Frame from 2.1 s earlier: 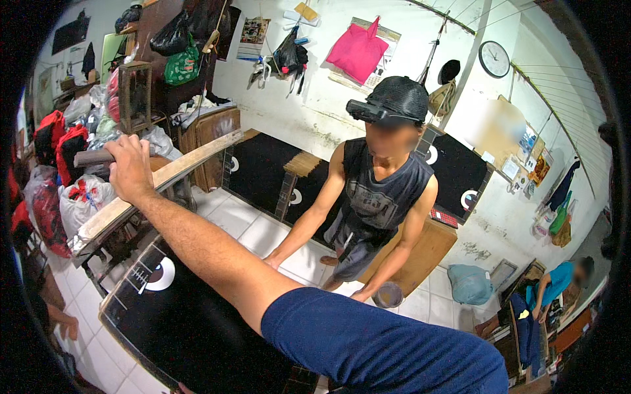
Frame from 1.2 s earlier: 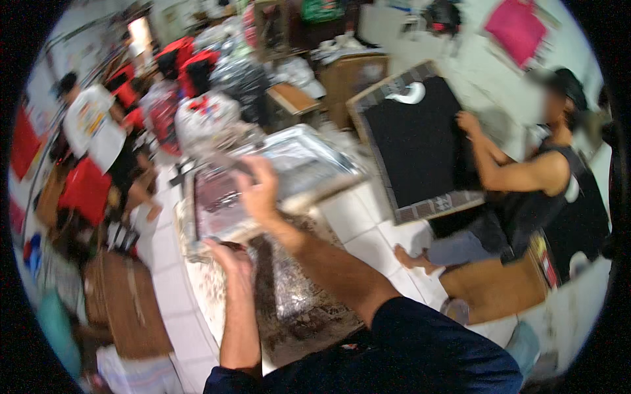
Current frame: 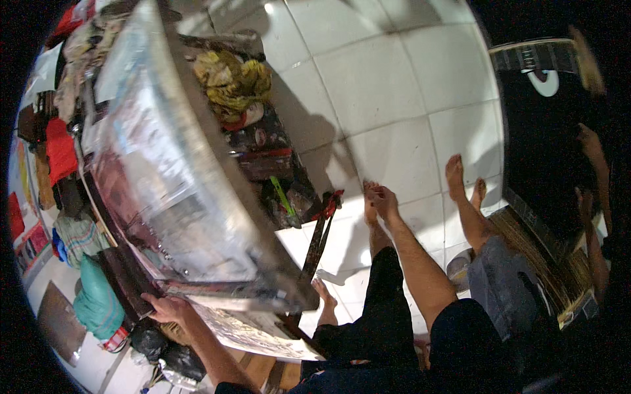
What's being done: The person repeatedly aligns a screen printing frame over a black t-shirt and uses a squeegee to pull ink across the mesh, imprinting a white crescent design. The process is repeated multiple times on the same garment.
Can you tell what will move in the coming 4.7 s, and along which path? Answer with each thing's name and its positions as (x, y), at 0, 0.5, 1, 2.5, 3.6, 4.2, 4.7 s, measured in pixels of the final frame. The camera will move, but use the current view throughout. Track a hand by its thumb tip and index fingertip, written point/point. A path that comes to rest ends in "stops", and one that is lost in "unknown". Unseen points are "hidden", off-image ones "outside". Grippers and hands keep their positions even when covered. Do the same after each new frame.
wooden squeegee: (128, 281) (120, 296) (128, 279) (167, 374) (134, 285) (134, 325) (170, 317)
ink bucket with blue spatula: hidden (248, 231) hidden (431, 346) (196, 361) stops
small spray bottle: hidden (240, 144) hidden hidden hidden hidden (373, 110)
left hand: (141, 292)/(134, 292) (137, 303)/(135, 303) (146, 298)/(141, 298) (188, 386)/(181, 379) (155, 336)/(155, 318) (167, 365)/(163, 350) (176, 361)/(180, 337)
right hand: (369, 187)/(369, 187) (270, 228)/(270, 227) (299, 217)/(299, 212) (467, 333)/(469, 327) (367, 231)/(368, 238) (242, 154)/(243, 140) (351, 103)/(344, 91)

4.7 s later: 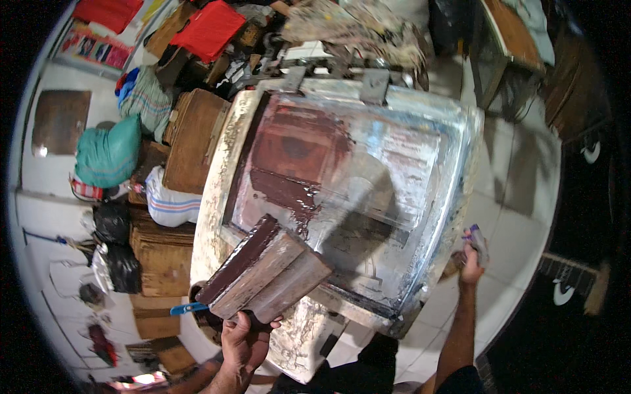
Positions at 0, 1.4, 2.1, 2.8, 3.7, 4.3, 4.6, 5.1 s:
wooden squeegee: (264, 273) (132, 312) (129, 289) (143, 325) (426, 12) (220, 20) (192, 31) outside
screen printing frame: (345, 197) (345, 197) (345, 197) (345, 197) (335, 192) outside hidden hidden
small spray bottle: (469, 251) (371, 201) (258, 251) (188, 263) (157, 274) (157, 274) hidden hidden
left hand: (237, 310)/(244, 291) (132, 350)/(139, 332) (133, 321)/(138, 309) (148, 351)/(153, 341) (363, 300)/(383, 291) unknown
right hand: (468, 242)/(468, 232) (317, 122)/(345, 136) (234, 166)/(263, 176) (205, 261)/(186, 238) (457, 9)/outside (207, 9)/outside (187, 23)/(180, 10) outside

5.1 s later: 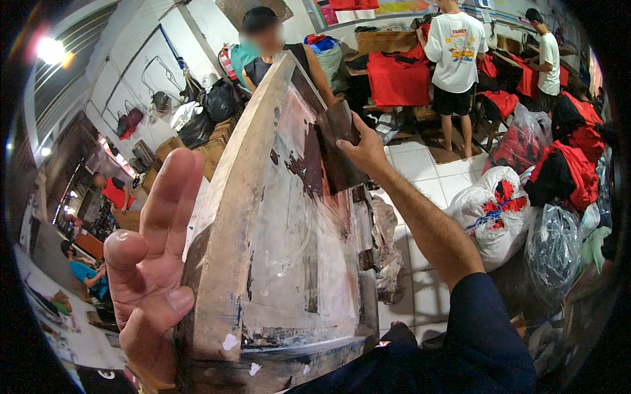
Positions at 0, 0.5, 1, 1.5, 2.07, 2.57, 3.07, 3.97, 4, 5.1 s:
wooden squeegee: (337, 148) (367, 146) (379, 137) (379, 141) (379, 137) (360, 119) (396, 157) (378, 195) (376, 196) (166, 254)
screen printing frame: (286, 231) (343, 223) (391, 220) (416, 212) (422, 213) (421, 213) (387, 194) (317, 217) (312, 217) (285, 274)
left hand: (183, 319)/(129, 247) (315, 337)/(360, 222) (452, 336)/(522, 246) (359, 382)/(502, 191) outside/(575, 164) outside/(496, 90) (139, 308)/(122, 222) (91, 313)/(92, 300) (91, 314)/(93, 302) (243, 309)/(245, 303)
right hand: (340, 143)/(353, 113) (358, 142)/(366, 112) (370, 130)/(370, 115) (375, 130)/(372, 123) (381, 121)/(376, 121) (367, 104)/(359, 111) (387, 152)/(377, 150) (367, 197)/(373, 183) (367, 197)/(373, 182) (288, 238)/(290, 234)

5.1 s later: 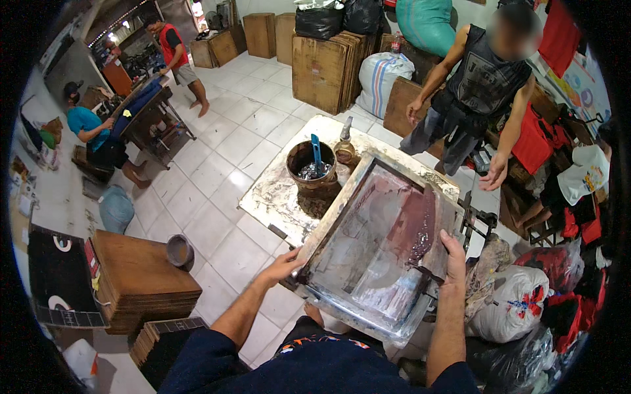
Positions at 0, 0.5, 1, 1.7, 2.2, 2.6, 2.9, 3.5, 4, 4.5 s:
wooden squeegee: (437, 230) (356, 125) (327, 76) (323, 38) (323, 38) (323, 38) hidden hidden hidden hidden
small spray bottle: (345, 146) (345, 146) (345, 146) (348, 150) (367, 265) (397, 291) (414, 285) (393, 276) (402, 328) (430, 312)
left hand: (306, 260)/(303, 249) (305, 271)/(307, 260) (266, 254)/(272, 250) (210, 248)/(217, 249) (216, 244)/(220, 249) (236, 250)/(238, 254) (237, 267)/(241, 270) (236, 278)/(242, 280) (217, 293)/(221, 296) (227, 284)/(232, 282)
right hand: (444, 232)/(439, 225) (404, 179)/(397, 178) (424, 157)/(409, 154) (345, 144)/(362, 140) (387, 248)/(392, 246) (418, 264)/(412, 270) (433, 256)/(427, 261) (395, 243)/(393, 254) (428, 298)/(422, 302) (452, 278)/(443, 283)

